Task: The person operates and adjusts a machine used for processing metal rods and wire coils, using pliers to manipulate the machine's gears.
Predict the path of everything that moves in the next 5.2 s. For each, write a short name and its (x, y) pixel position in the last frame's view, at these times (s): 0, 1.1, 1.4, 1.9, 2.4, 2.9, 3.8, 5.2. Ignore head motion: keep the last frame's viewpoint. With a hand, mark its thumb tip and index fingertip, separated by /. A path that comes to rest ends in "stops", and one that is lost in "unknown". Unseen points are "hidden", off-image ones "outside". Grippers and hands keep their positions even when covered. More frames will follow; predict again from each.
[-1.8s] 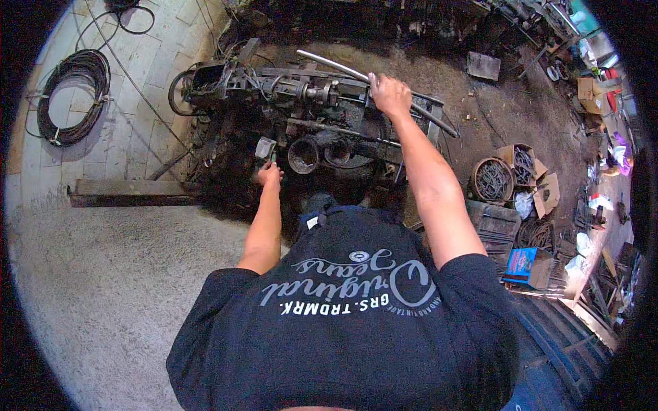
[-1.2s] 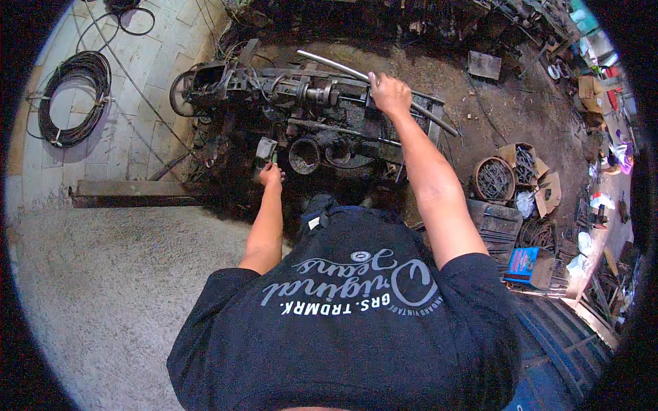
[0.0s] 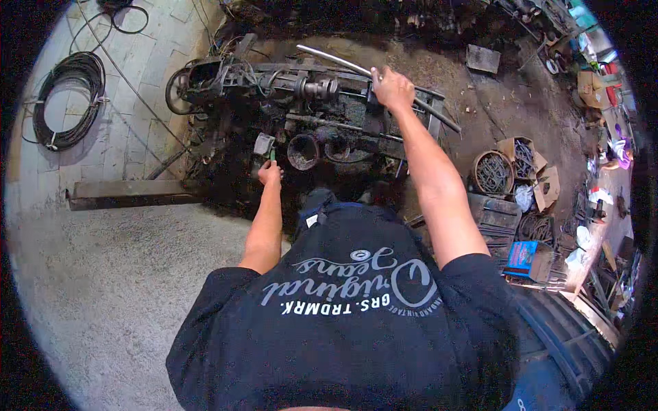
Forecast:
right hand: (376, 70)/(386, 76) (382, 72)/(398, 69) (383, 72)/(401, 66) (384, 70)/(407, 57) (383, 71)/(405, 58) (384, 71)/(404, 62) (385, 72)/(401, 71) (388, 72)/(401, 78)

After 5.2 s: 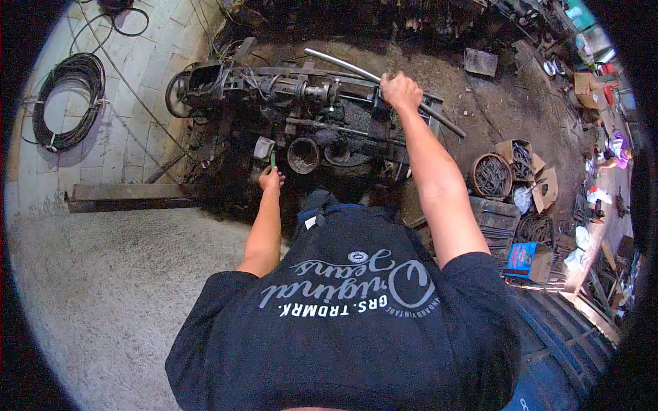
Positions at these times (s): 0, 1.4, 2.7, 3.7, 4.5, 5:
long silver handle bar: (390, 85) (392, 85) (401, 88) (385, 99) (388, 104) (385, 89)
green machine lever: (272, 160) (272, 160) (279, 173) stops
left hand: (275, 167)/(272, 166) (275, 166)/(273, 166) (286, 181)/(277, 184) (340, 60)/(324, 72) (256, 110)/(263, 108) (242, 123)/(244, 119)
right hand: (387, 75)/(400, 81) (390, 76)/(403, 84) (413, 85)/(423, 87) (472, 129)/(467, 130) (374, 36)/(390, 52) (397, 80)/(408, 93)

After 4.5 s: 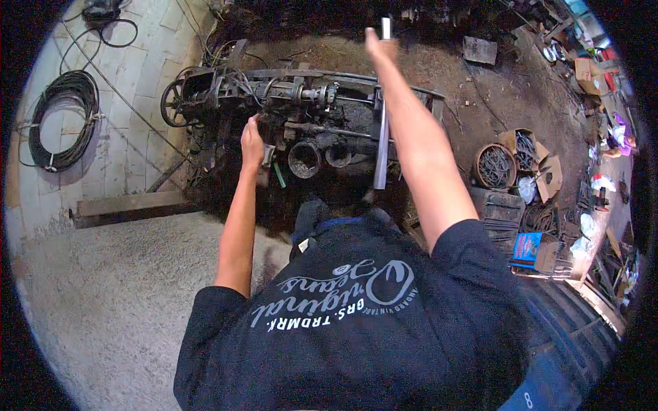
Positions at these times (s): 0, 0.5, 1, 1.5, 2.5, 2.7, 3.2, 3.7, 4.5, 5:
long silver handle bar: (385, 103) (381, 89) (382, 95) (383, 92) (383, 92) (383, 92) (383, 92) (379, 90) (374, 90) (361, 83)
thin metal rod: (362, 101) hidden hidden hidden (389, 105) (389, 105) (438, 133) (457, 183) (476, 184) (495, 177)
left hand: (251, 121)/(258, 117) (238, 135)/(240, 129) (237, 147)/(236, 140) (247, 144)/(244, 138) (260, 169)/(255, 163) (260, 168)/(256, 161) (277, 152)/(273, 145) (361, 114)/(353, 100) (381, 104)/(374, 86) (392, 75)/(378, 62)
right hand: (366, 35)/(383, 49) (392, 80)/(404, 92) (364, 97)/(370, 92) (409, 105)/(414, 95) (402, 114)/(398, 105) (400, 111)/(396, 106) (448, 151)/(452, 147) (455, 179)/(456, 179) (466, 177)/(469, 184) (490, 169)/(487, 174)

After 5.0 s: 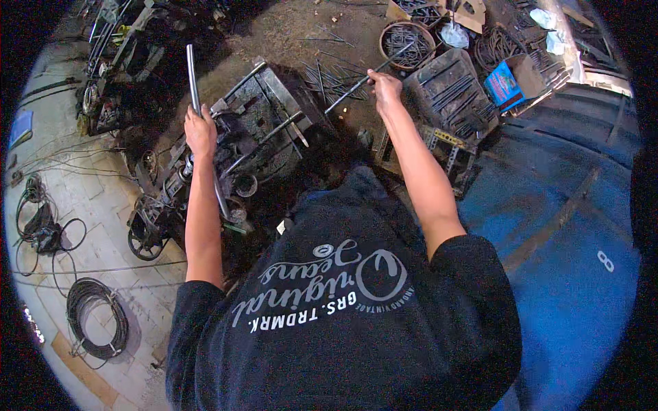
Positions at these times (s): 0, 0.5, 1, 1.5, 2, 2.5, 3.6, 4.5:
long silver handle bar: (202, 128) (201, 119) (192, 130) (181, 129) (172, 139) (182, 125) (217, 117) (214, 118)
thin metal rod: (369, 77) (381, 80) (325, 54) (414, 110) (434, 72) (434, 72) hidden hidden
thin metal rod: hidden hidden hidden hidden (455, 89) (453, 82) (301, 89) (266, 98)
left hand: (205, 106)/(191, 107) (203, 102)/(193, 111) (196, 115)/(189, 122) (184, 124)/(179, 129) (170, 130)/(169, 136) (187, 121)/(184, 127) (228, 117)/(221, 117) (226, 122)/(220, 122)
right hand: (367, 70)/(369, 77) (376, 85)/(381, 86) (321, 58)/(323, 66) (406, 115)/(404, 117) (431, 97)/(435, 101) (445, 101)/(439, 103) (345, 108)/(350, 107) (288, 92)/(289, 89)

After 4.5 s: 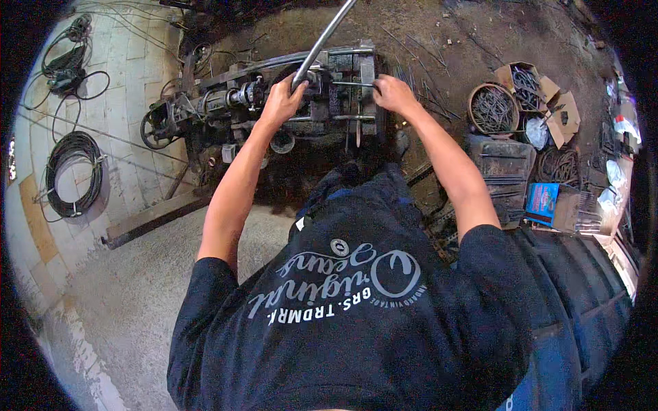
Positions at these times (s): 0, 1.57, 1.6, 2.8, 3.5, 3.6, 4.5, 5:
long silver handle bar: (299, 78) (300, 83) (296, 83) (199, 132) (267, 84) (302, 70) (317, 68) (341, 62)
dark sliding vise carriage: (320, 100) (320, 100) (320, 100) (320, 100) (320, 100) (320, 100) (320, 100) (336, 98)
thin metal rod: (355, 84) (322, 79) stops
left hand: (305, 84)/(299, 78) (232, 152)/(235, 152) (235, 156)/(238, 158) (264, 181)/(266, 187) (252, 117)/(243, 111) (256, 113)/(247, 111) (250, 67)/(242, 71) (258, 79)/(253, 75)
right hand: (376, 91)/(378, 88) (325, 42)/(342, 37) (329, 46)/(347, 41) (152, 208)/(171, 207) (401, 25)/(391, 30) (412, 27)/(391, 28) (423, 69)/(415, 81) (446, 65)/(442, 71)

